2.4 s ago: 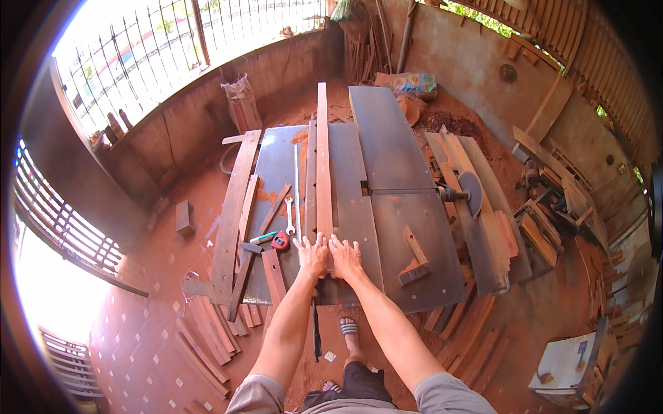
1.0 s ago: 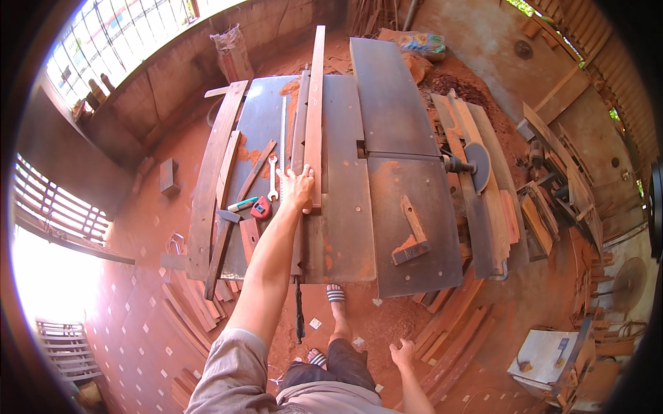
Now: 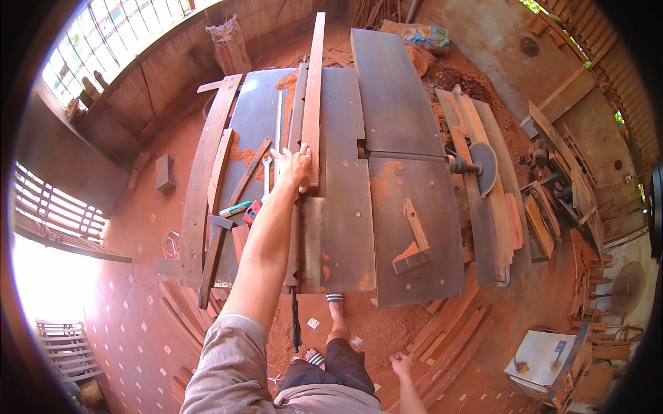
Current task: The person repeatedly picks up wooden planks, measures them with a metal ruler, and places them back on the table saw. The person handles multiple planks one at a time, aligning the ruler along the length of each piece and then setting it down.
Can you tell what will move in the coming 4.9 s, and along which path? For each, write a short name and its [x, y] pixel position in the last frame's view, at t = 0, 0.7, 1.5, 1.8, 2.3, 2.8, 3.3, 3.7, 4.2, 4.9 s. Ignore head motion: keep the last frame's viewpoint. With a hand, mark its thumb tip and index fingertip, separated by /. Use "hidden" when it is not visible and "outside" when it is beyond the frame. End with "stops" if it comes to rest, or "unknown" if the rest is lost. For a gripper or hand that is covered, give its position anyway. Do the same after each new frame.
long reddish wooden plank: [312, 101] [312, 89] [316, 63] [328, 57] [319, 83] [305, 199] [278, 240] [284, 204] [344, 167] [348, 241]
long metal ruler: [279, 129] [279, 129] [279, 129] [279, 129] [279, 129] [275, 158] [286, 159] [229, 285] [502, 257] [268, 216]
left hand: [304, 189]/[309, 153] [296, 173]/[307, 137] [305, 110]/[300, 91] [315, 69]/[307, 73] [308, 120]/[283, 119] [323, 355]/[286, 341] [279, 374]/[244, 356] [280, 323]/[246, 310] [349, 273]/[316, 265] [328, 357]/[375, 361]
right hand: [390, 356]/[397, 355] [389, 351]/[394, 352] [395, 350]/[399, 352] [391, 357]/[396, 360] [301, 274]/[306, 279] [272, 222]/[279, 216] [273, 228]/[278, 227] [349, 323]/[345, 322] [498, 346]/[492, 346] [430, 280]/[422, 278]

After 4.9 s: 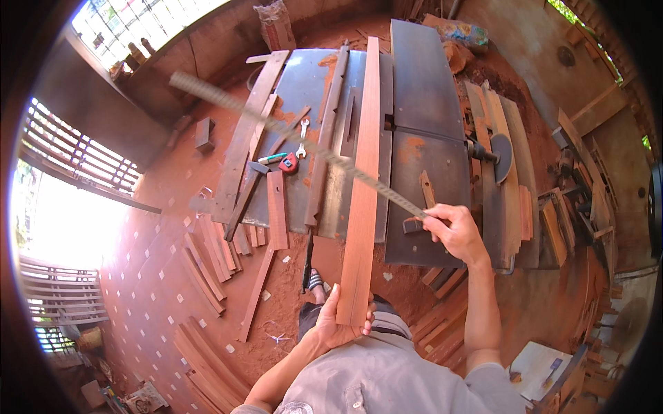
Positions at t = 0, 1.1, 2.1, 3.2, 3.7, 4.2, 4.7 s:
long reddish wooden plank: [365, 181] [366, 194] [365, 194] [366, 194] [369, 174] [370, 162] [379, 158]
long metal ruler: [306, 143] [291, 200] [290, 199] [289, 199] [310, 148] [314, 135] [314, 135]
left hand: [331, 281]/[371, 295] [325, 284]/[371, 302] [326, 285]/[370, 302] [326, 284]/[371, 303] [353, 291]/[366, 302] [362, 291]/[353, 295] [319, 245]/[297, 227]
right hand: [426, 219]/[420, 218] [391, 211]/[384, 207] [392, 213]/[385, 207] [392, 212]/[386, 208] [319, 195]/[319, 197] [347, 208]/[375, 183] [362, 260]/[379, 254]

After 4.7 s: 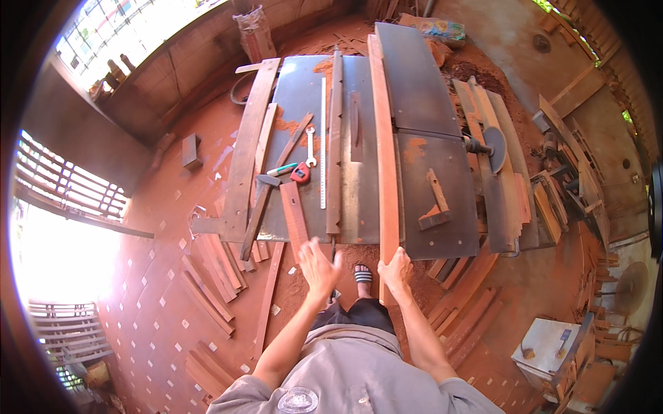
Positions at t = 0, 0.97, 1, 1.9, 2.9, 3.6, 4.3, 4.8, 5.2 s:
long reddish wooden plank: [386, 160] [373, 150] [378, 152] [384, 169] [384, 169] [388, 164] [380, 157] [371, 217] [372, 259]
short reddish wooden block: [294, 217] [290, 135] [298, 134] [307, 131] stops
hammer with wooden handle: [256, 215] [256, 215] [256, 215] [303, 272] [304, 269] [279, 243] stops
left hand: [341, 253]/[315, 238] [297, 139]/[280, 137] [293, 136]/[277, 133] [306, 258]/[291, 242] [306, 254]/[291, 243] [357, 205]/[354, 186] [386, 270]/[373, 273] [366, 381]/[357, 374] outside
right hand: [382, 261]/[398, 253] [378, 260]/[393, 255] [378, 261]/[392, 256] [379, 257]/[395, 250] [380, 256]/[395, 251] [381, 256]/[396, 252] [384, 227]/[395, 221] [370, 163]/[383, 168] [363, 212]/[373, 208]

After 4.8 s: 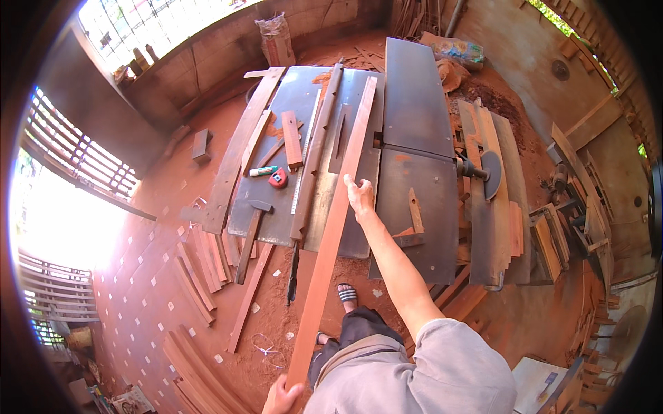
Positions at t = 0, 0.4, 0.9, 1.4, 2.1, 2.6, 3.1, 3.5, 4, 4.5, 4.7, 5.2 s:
long reddish wooden plank: [334, 228] [329, 269] [316, 296] [286, 283] [265, 280] [309, 289] [309, 281] [309, 270] [309, 259] [312, 250] [313, 246] [315, 241]
left hand: [301, 386]/[298, 378] outside [290, 381]/[291, 379] [289, 358]/[293, 360] [290, 387]/[289, 384] [299, 374]/[298, 377] [300, 355]/[300, 363] [291, 347]/[294, 357] [294, 331]/[295, 344] [295, 322]/[297, 336] [296, 319]/[297, 332] [301, 308]/[304, 322]
right hand: [345, 175]/[362, 182] [332, 222]/[346, 220] [317, 295]/[307, 301] [287, 327]/[291, 327] [307, 290]/[308, 264] [309, 259]/[322, 246] [310, 238]/[328, 230] [309, 228]/[329, 221] [312, 211]/[330, 207] [314, 201]/[333, 198] [314, 197]/[334, 195] [319, 189]/[335, 186]

